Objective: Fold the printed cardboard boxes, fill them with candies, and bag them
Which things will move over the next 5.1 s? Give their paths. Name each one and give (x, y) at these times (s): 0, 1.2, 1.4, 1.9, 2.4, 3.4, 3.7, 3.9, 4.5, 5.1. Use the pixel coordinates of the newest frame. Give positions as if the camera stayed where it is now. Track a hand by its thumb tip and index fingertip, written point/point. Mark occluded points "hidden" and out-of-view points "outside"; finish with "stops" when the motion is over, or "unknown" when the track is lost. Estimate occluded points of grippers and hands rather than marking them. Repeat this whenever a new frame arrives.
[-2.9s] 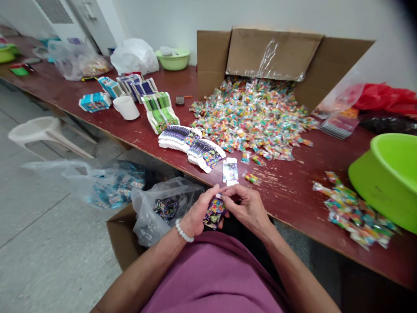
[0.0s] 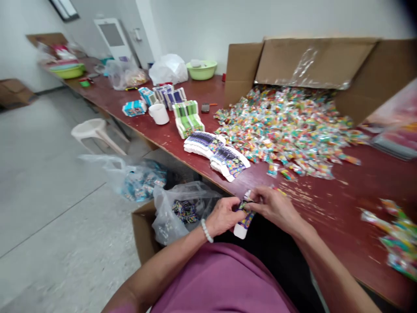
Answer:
purple printed candy box: (245, 214) (240, 210) (243, 209) (242, 221) (239, 221) (231, 235) (211, 239) (226, 218) (240, 214) (236, 223)
wrapped colorful candy: (281, 191) (281, 191) (281, 191) (281, 191) (281, 191) (280, 190) (271, 194) (255, 206) (254, 206) hidden
left hand: (246, 216)/(245, 216) (244, 211)/(233, 192) (243, 209)/(236, 190) (246, 207)/(238, 197) (235, 192)/(251, 201) (233, 221)/(230, 218) (210, 246)/(213, 238) (232, 225)/(234, 218) (243, 224)/(248, 213) (243, 205)/(247, 210)
right hand: (246, 204)/(251, 205) (249, 199)/(249, 200) (250, 201)/(250, 194) (249, 205)/(248, 197) (246, 207)/(248, 208) (276, 190)/(280, 188) (268, 196)/(275, 198) (253, 208)/(255, 207) (247, 209)/(249, 202) (247, 214)/(245, 204)

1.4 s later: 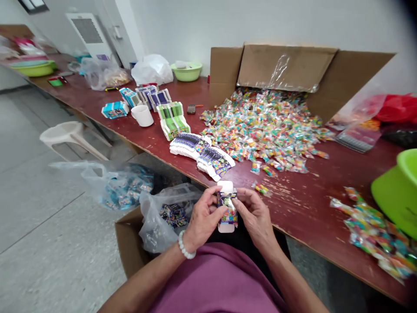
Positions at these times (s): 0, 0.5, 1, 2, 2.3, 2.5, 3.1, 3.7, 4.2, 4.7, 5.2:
purple printed candy box: (227, 208) (226, 220) (224, 220) (218, 235) (198, 241) (213, 218) (226, 212) (221, 223) (221, 221) (226, 225) (211, 212)
wrapped colorful candy: (262, 189) (262, 189) (262, 189) (262, 187) (254, 191) (238, 204) (234, 204) hidden hidden hidden hidden
left hand: (228, 208)/(222, 190) (231, 206)/(224, 197) (221, 192)/(237, 199) (220, 221)/(218, 218) (198, 249)/(201, 240) (218, 225)/(221, 217) (229, 223)/(234, 211) (228, 204)/(232, 208) (225, 199)/(228, 208) (226, 200)/(236, 202) (212, 199)/(217, 195)
right hand: (234, 200)/(235, 192) (233, 203)/(233, 195) (230, 205)/(233, 207) (260, 187)/(264, 185) (253, 194)/(259, 195) (238, 206)/(240, 205) (232, 207)/(234, 201) (231, 212)/(230, 203) (227, 215)/(225, 215) (226, 208)/(229, 215) (220, 202)/(221, 198)

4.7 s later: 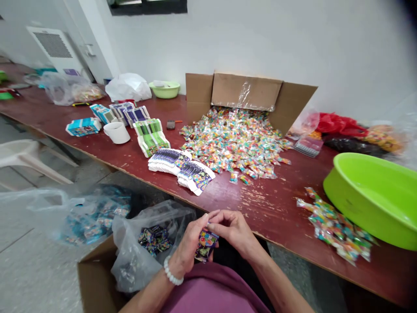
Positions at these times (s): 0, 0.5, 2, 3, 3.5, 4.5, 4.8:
purple printed candy box: (207, 243) (194, 231) hidden hidden hidden hidden hidden
purple printed candy box: hidden hidden (207, 217) (208, 223) (204, 237) (204, 239) (204, 243)
left hand: (207, 216)/(218, 216) (194, 216)/(199, 211) (218, 238)/(220, 232) (211, 221)/(203, 206) (207, 219)/(203, 208) (202, 213)/(216, 240) (207, 213)/(213, 210)
right hand: (206, 225)/(210, 231) (202, 219)/(203, 214) (202, 220)/(208, 193) (213, 211)/(214, 207) (211, 217)/(212, 220) (208, 216)/(210, 221) (208, 222)/(207, 226)

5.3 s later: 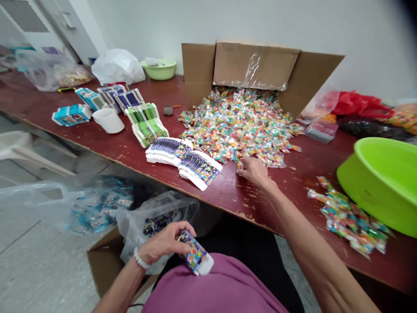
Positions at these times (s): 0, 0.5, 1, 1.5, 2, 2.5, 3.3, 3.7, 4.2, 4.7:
purple printed candy box: (194, 253) (199, 228) (204, 233) (202, 238) (205, 242) (207, 240) (180, 229) hidden hidden hidden
purple printed candy box: hidden hidden hidden hidden hidden hidden (207, 174) (206, 176) (212, 207) (215, 213)
wrapped colorful candy: (240, 166) (216, 203) hidden hidden hidden hidden hidden hidden hidden hidden
left hand: (194, 255)/(195, 241) (207, 230)/(208, 217) (201, 207)/(214, 207) (205, 218)/(214, 205) (203, 207)/(220, 205) (201, 206)/(225, 220) (176, 209)/(183, 205) (172, 211)/(171, 203) (202, 205)/(212, 203) (234, 241)/(230, 225)
right hand: (239, 170)/(238, 165) (215, 201)/(219, 195) (217, 216)/(213, 205) (215, 226)/(209, 215) (215, 226)/(209, 233) (212, 221)/(208, 224) (190, 231)/(193, 195) (207, 179)/(219, 169) (224, 184)/(226, 184) (205, 221)/(208, 203)

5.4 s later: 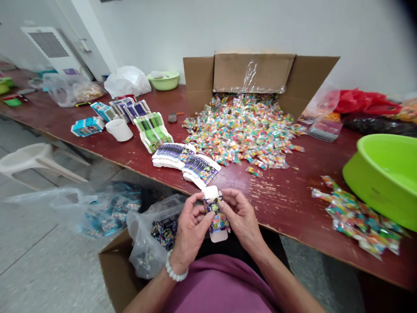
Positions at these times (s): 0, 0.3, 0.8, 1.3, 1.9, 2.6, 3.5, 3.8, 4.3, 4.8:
purple printed candy box: (216, 214) (217, 224) (211, 227) (210, 227) (208, 228) (210, 228) (202, 218) (213, 241) (218, 230) (213, 235)
wrapped colorful candy: (254, 171) (254, 171) (254, 171) (254, 171) (254, 171) (253, 169) (225, 216) (223, 222) (223, 218) hidden
left hand: (215, 213)/(203, 195) (216, 215)/(216, 207) (212, 209)/(217, 211) (203, 204)/(219, 232) (203, 205)/(220, 210) (219, 220)/(219, 220) (204, 215)/(198, 211) (220, 240)/(217, 229) (228, 235)/(228, 224) (212, 212)/(224, 220)
right hand: (219, 202)/(221, 193) (219, 204)/(221, 210) (217, 207)/(219, 209) (214, 208)/(213, 210) (213, 210)/(212, 214) (254, 172)/(255, 170) (233, 215)/(228, 215) (232, 218)/(225, 221) (228, 213)/(227, 207) (225, 218)/(225, 206)

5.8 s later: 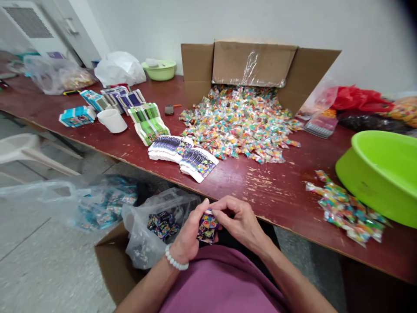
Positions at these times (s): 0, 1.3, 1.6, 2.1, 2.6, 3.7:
purple printed candy box: (205, 166) (204, 172) (210, 176) (213, 174) (216, 173) (213, 210)
left hand: (206, 200)/(215, 213) (195, 185)/(193, 178) (200, 187)/(202, 182) (204, 188)/(205, 182) (204, 189)/(202, 174) (227, 208)/(228, 211)
right hand: (213, 211)/(210, 214) (211, 170)/(217, 163) (218, 175)/(227, 170) (224, 172)/(226, 170) (231, 162)/(234, 167) (219, 198)/(211, 203)

